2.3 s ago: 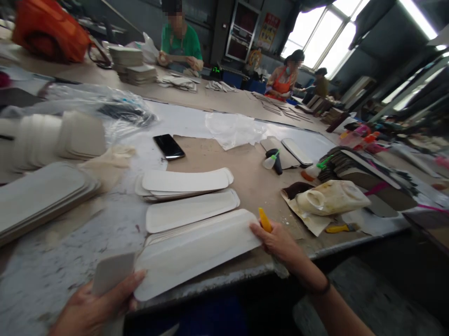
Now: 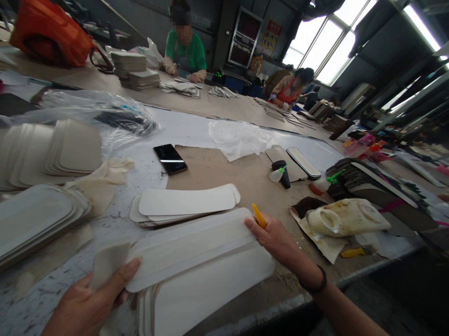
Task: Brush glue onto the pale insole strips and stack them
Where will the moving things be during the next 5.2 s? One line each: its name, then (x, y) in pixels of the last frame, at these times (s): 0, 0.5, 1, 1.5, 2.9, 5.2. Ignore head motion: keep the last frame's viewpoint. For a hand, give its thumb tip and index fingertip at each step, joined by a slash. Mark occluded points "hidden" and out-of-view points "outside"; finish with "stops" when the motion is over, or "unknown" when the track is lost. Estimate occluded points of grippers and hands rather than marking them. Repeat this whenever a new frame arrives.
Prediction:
yellow-handled glue brush: (262, 222) (264, 221) (262, 224) (260, 213) (314, 258) outside
bunch of thin pale strips: (109, 267) (111, 267) (116, 262) (119, 258) (131, 302) (126, 327)
left hand: (140, 261)/(119, 291) (144, 261)/(115, 299) unknown
right hand: (246, 218)/(251, 230) (248, 217)/(254, 230) (247, 217)/(256, 231) (245, 213)/(256, 227) (312, 238)/(296, 248) outside

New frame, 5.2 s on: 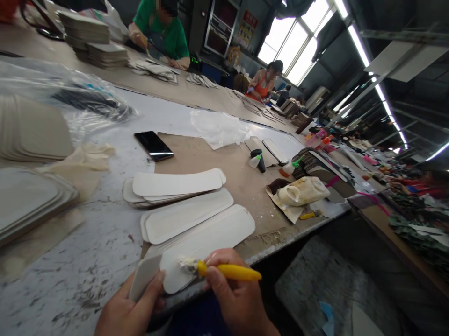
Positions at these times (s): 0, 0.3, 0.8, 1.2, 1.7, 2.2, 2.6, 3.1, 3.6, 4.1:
yellow-handled glue brush: (219, 271) (243, 249) (273, 226) (280, 232) (219, 272) (235, 266) (238, 241) (191, 239) (186, 242) (183, 243)
bunch of thin pale strips: (145, 278) (146, 278) (148, 277) (131, 290) (164, 317) (192, 304) (144, 316) (146, 280) (147, 272) (149, 271)
thin translucent white strip: hidden hidden hidden hidden (182, 280) (210, 286) (248, 276) (230, 265) (216, 251) (217, 250)
left hand: (167, 268)/(161, 280) (168, 267)/(162, 288) (169, 270)/(161, 291) (153, 277)/(155, 283) (205, 291)/(201, 312) (219, 289)/(216, 294) (178, 295)/(167, 303) (167, 270)/(164, 281) (169, 264)/(162, 282) (175, 261)/(163, 278)
right hand: (209, 270)/(203, 271) (234, 245)/(233, 246) (265, 222)/(265, 224) (268, 228)/(259, 228) (192, 288)/(197, 286) (216, 270)/(215, 268) (216, 253)/(227, 257) (188, 250)/(194, 251) (187, 252)/(193, 248) (186, 251)/(191, 247)

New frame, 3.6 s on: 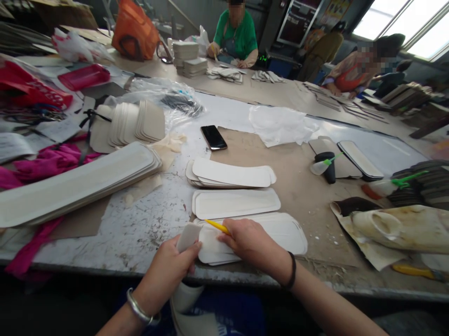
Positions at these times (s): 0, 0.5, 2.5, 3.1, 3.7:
yellow-handled glue brush: (222, 228) (219, 228) (312, 242) (318, 258) (309, 232)
bunch of thin pale strips: (188, 238) (190, 237) (188, 239) (170, 245) (168, 229)
pale rounded insole board: (253, 237) (253, 237) (253, 237) (243, 247) (235, 235)
thin translucent white strip: (249, 249) (246, 246) (233, 240) (242, 244) (234, 235)
left hand: (204, 240)/(197, 252) (209, 239)/(198, 250) (207, 241)/(192, 257) (194, 245)/(186, 255) (193, 232)/(184, 242)
right hand: (221, 237)/(227, 236) (220, 235)/(225, 235) (307, 239)/(305, 246) (290, 244)/(306, 260) (287, 224)/(295, 240)

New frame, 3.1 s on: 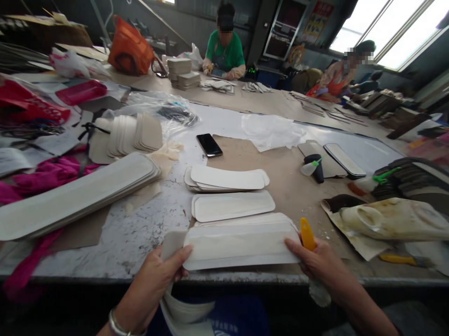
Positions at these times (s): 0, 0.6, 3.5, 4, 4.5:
yellow-handled glue brush: (310, 250) (300, 227) hidden (253, 240) (246, 241)
bunch of thin pale strips: (173, 246) (171, 232) hidden (188, 240) (186, 242)
pale rounded insole board: (241, 245) (235, 234) (233, 206) stops
thin translucent white strip: (241, 245) (234, 236) (233, 206) stops
left hand: (196, 245)/(188, 256) (195, 233)/(186, 244) unknown
right hand: (285, 239)/(300, 254) (280, 221)/(289, 236) unknown

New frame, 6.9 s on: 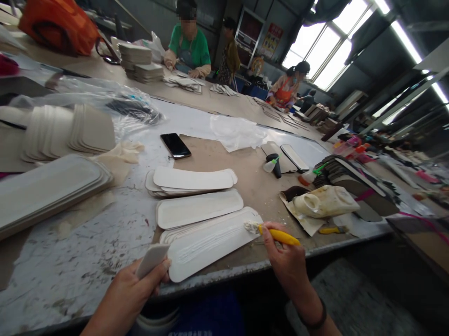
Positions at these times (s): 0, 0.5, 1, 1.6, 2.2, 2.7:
yellow-handled glue brush: (272, 233) (266, 240) (213, 256) (250, 250) (195, 236) (191, 238)
bunch of thin pale strips: (152, 261) (142, 266) (160, 284) (170, 315) (149, 264) (156, 255)
thin translucent white strip: hidden hidden (184, 263) (221, 296) (211, 260) (209, 260)
left hand: (175, 257)/(163, 280) (160, 262)/(169, 274) (192, 281)/(192, 289) (194, 303)/(184, 327) (169, 261)/(165, 271) (176, 253)/(166, 267)
right hand: (266, 229)/(263, 229) (250, 235)/(241, 238) (189, 258)/(197, 265) (232, 241)/(234, 242) (190, 246)/(198, 250) (190, 246)/(196, 246)

